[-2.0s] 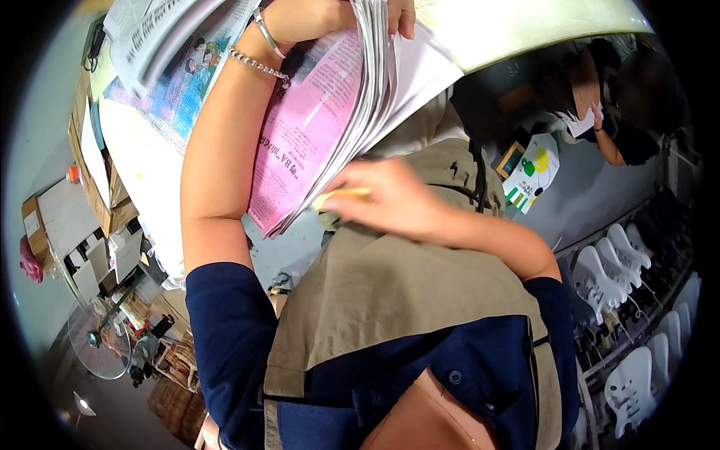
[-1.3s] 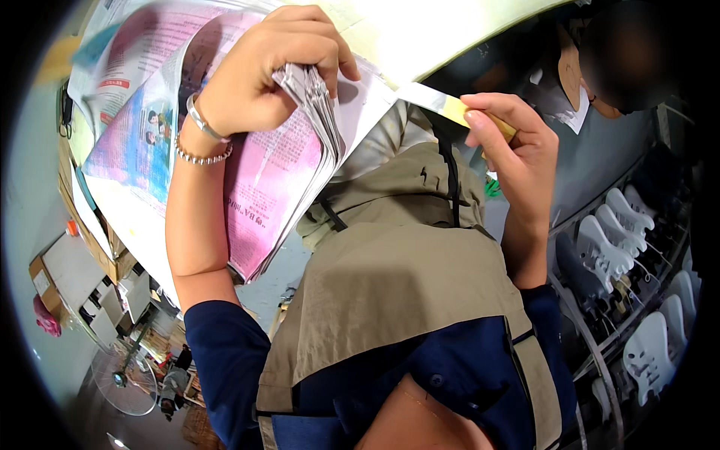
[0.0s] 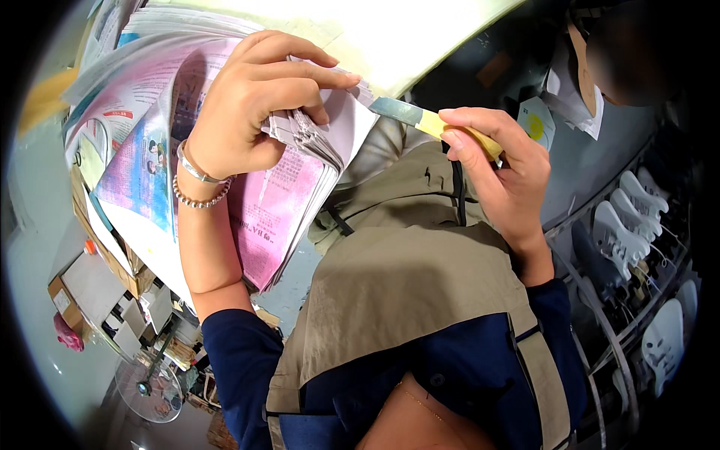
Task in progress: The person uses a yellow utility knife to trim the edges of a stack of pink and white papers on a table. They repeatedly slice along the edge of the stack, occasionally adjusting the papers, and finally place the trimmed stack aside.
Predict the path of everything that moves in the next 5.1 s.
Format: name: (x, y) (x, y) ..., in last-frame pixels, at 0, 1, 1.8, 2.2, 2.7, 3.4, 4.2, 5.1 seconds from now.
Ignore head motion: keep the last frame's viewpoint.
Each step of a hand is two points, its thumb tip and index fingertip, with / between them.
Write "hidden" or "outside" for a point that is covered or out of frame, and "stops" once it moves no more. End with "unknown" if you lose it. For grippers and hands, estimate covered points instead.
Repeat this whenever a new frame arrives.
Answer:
yellow utility knife: (433, 124) (440, 123) (450, 99) (444, 84) (442, 76) (420, 85) (301, 287) (455, 126)
stack of pink and white newspaper sheets: (276, 186) (283, 185) (287, 188) (287, 184) (286, 182) (291, 178) (266, 196) (280, 180)
left hand: (284, 147)/(299, 116) (292, 155)/(301, 114) (304, 159)/(305, 115) (303, 141)/(314, 118) (297, 129)/(318, 114) (309, 128)/(330, 104) (303, 73)/(299, 74) (299, 144)/(309, 107)
right hand: (447, 133)/(447, 111) (453, 131)/(452, 112) (469, 100)/(460, 88) (453, 74)/(444, 71) (440, 63)/(442, 61) (416, 74)/(412, 80) (305, 288)/(303, 280) (470, 129)/(466, 115)

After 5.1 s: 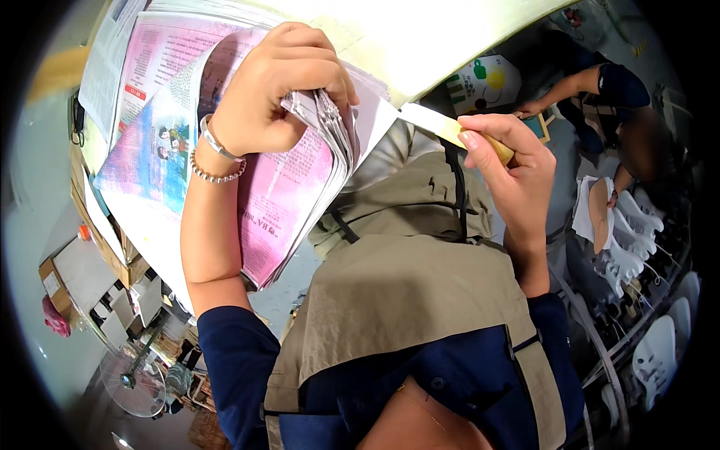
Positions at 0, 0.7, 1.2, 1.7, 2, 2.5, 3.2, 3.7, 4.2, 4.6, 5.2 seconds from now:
yellow utility knife: (452, 130) (436, 146) (438, 145) (441, 142) (470, 111) (454, 93) (431, 90) (328, 233) (383, 224) (456, 120) (451, 124)
stack of pink and white newspaper sheets: (283, 169) (291, 177) (294, 176) (296, 176) (297, 177) (298, 174) (297, 173) (278, 186) (286, 180) (293, 176) (296, 177)
left hand: (305, 136)/(317, 104) (310, 155)/(306, 107) (316, 167)/(307, 108) (319, 169)/(310, 108) (322, 168)/(313, 108) (315, 145)/(324, 105) (318, 128)/(332, 97) (312, 93)/(308, 85) (303, 111)/(325, 90) (304, 128)/(325, 102) (300, 135)/(320, 105)
right hand: (466, 134)/(463, 120) (446, 155)/(447, 137) (449, 154)/(450, 137) (451, 152)/(453, 133) (483, 117)/(480, 104) (455, 74)/(456, 71) (422, 79)/(424, 87) (326, 236)/(325, 230) (391, 219)/(384, 213) (474, 122)/(470, 111) (466, 127)/(462, 115)

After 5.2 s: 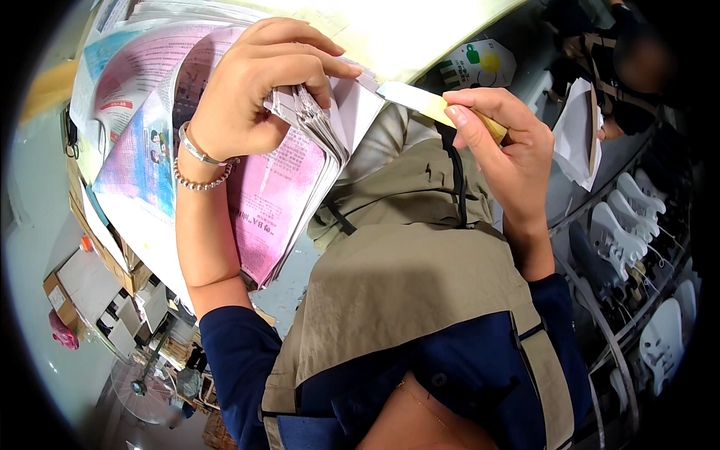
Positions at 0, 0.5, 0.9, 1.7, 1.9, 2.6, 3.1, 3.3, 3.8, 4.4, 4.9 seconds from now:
yellow utility knife: (436, 107) (433, 97) (425, 90) (423, 63) (407, 69) (346, 193) (356, 231) (455, 120) (427, 124) (417, 127) (417, 125)
left hand: (280, 131)/(299, 98) (291, 138)/(301, 98) (294, 137)/(302, 100) (298, 128)/(313, 93) (299, 123)/(315, 92) (300, 84)/(298, 81) (271, 114)/(310, 87) (286, 120)/(313, 95) (286, 134)/(310, 107) (286, 142)/(305, 110) (284, 145)/(304, 109)
right hand: (453, 109)/(448, 97) (451, 102)/(446, 87) (438, 90)/(438, 78) (419, 45)/(432, 53) (397, 58)/(404, 63) (345, 193)/(345, 192) (362, 229)/(357, 221) (462, 128)/(455, 119) (438, 127)/(436, 114) (428, 126)/(422, 113) (427, 126)/(422, 112)

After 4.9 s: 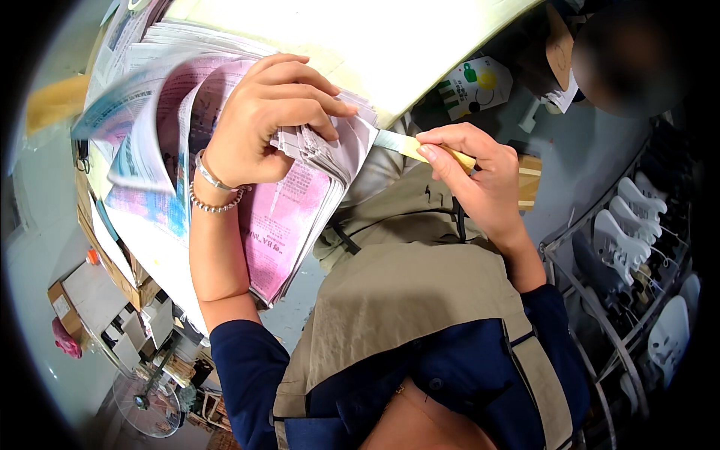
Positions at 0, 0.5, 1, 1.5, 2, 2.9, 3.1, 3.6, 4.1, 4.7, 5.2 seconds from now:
yellow utility knife: (417, 148) (430, 112) (409, 90) (398, 124) (302, 281) (397, 155) (436, 116) (417, 128) (411, 120) (396, 117) (396, 115)
stack of pink and white newspaper sheets: (287, 197) (288, 196) (286, 193) (289, 195) (267, 208) (283, 196) (279, 193) (280, 196) (273, 197) stops
left hand: (297, 168)/(314, 136) (301, 164)/(321, 134) (298, 151)/(323, 125) (304, 137)/(331, 119) (280, 106)/(278, 102) (293, 155)/(312, 128) (288, 156)/(309, 121) (285, 156)/(299, 127) (280, 164)/(292, 128) stops
right hand: (427, 149)/(421, 137) (443, 104)/(438, 100) (392, 80)/(402, 85) (389, 114)/(394, 118) (308, 289)/(307, 282) (417, 152)/(411, 141) (446, 117)/(443, 109) (429, 128)/(425, 116) (424, 119)/(421, 109) (410, 120)/(409, 104) (411, 117)/(409, 102)

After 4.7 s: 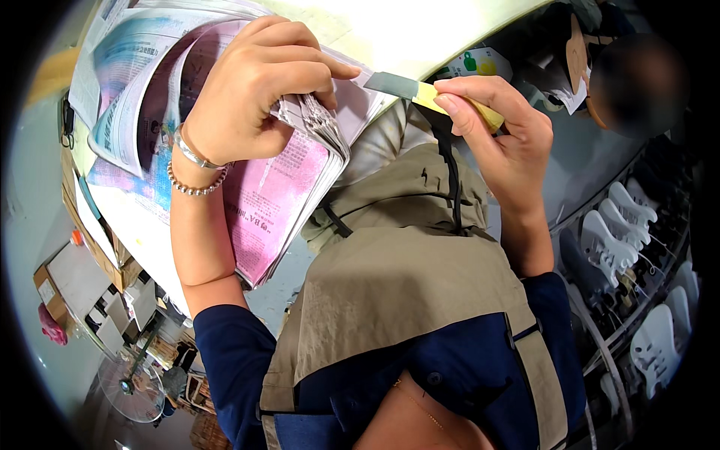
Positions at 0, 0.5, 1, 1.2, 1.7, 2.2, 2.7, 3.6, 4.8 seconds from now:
yellow utility knife: (429, 96) (429, 94) (428, 92) (430, 92) (434, 93) (437, 93) (441, 93) (438, 59) (320, 270)
stack of pink and white newspaper sheets: (273, 171) (276, 170) (277, 172) (278, 173) (280, 173) (285, 174) (287, 174) (293, 172) (276, 180)
left hand: (284, 138)/(304, 98) (286, 138)/(309, 98) (289, 136)/(313, 98) (292, 140)/(318, 98) (294, 139)/(320, 98) (300, 140)/(327, 98) (303, 141)/(329, 98) (308, 129)/(335, 93) (279, 64)/(301, 67)

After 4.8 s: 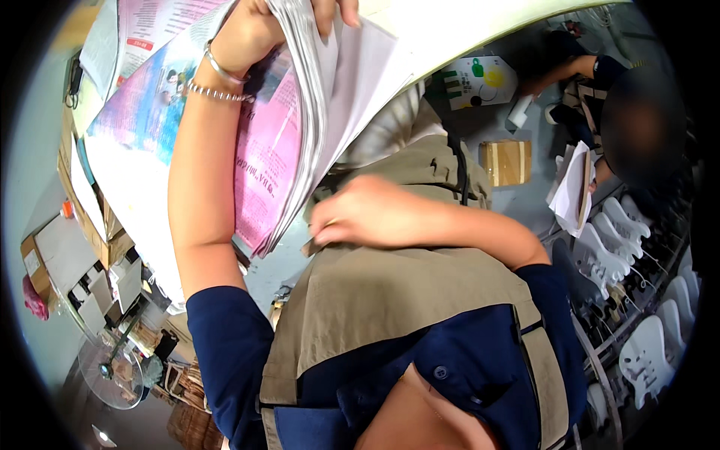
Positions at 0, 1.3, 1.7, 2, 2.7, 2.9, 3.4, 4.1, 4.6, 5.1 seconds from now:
yellow utility knife: (313, 244) (454, 80) (460, 73) (456, 66) (438, 42) (420, 53) (378, 128) (460, 114) (453, 81) (454, 79)
stack of pink and white newspaper sheets: (281, 129) (306, 119) (307, 119) (305, 124) (307, 124) (308, 119) (286, 125) (292, 124) (305, 119) (307, 117)
left hand: (302, 17)/(316, 34) (349, 94)/(337, 64) (350, 100)/(335, 66) (335, 93)/(341, 64) (328, 89)/(345, 64) (343, 84)/(345, 65) (317, 29)/(313, 38) (340, 51)/(348, 43) (329, 81)/(350, 55) (335, 84)/(351, 51)
right hand: (324, 239)/(325, 233) (468, 78)/(462, 71) (475, 73)/(469, 65) (465, 57)/(463, 55) (432, 29)/(437, 38) (413, 41)/(417, 51) (375, 124)/(372, 127) (463, 113)/(454, 109) (464, 81)/(457, 72) (469, 77)/(462, 72)

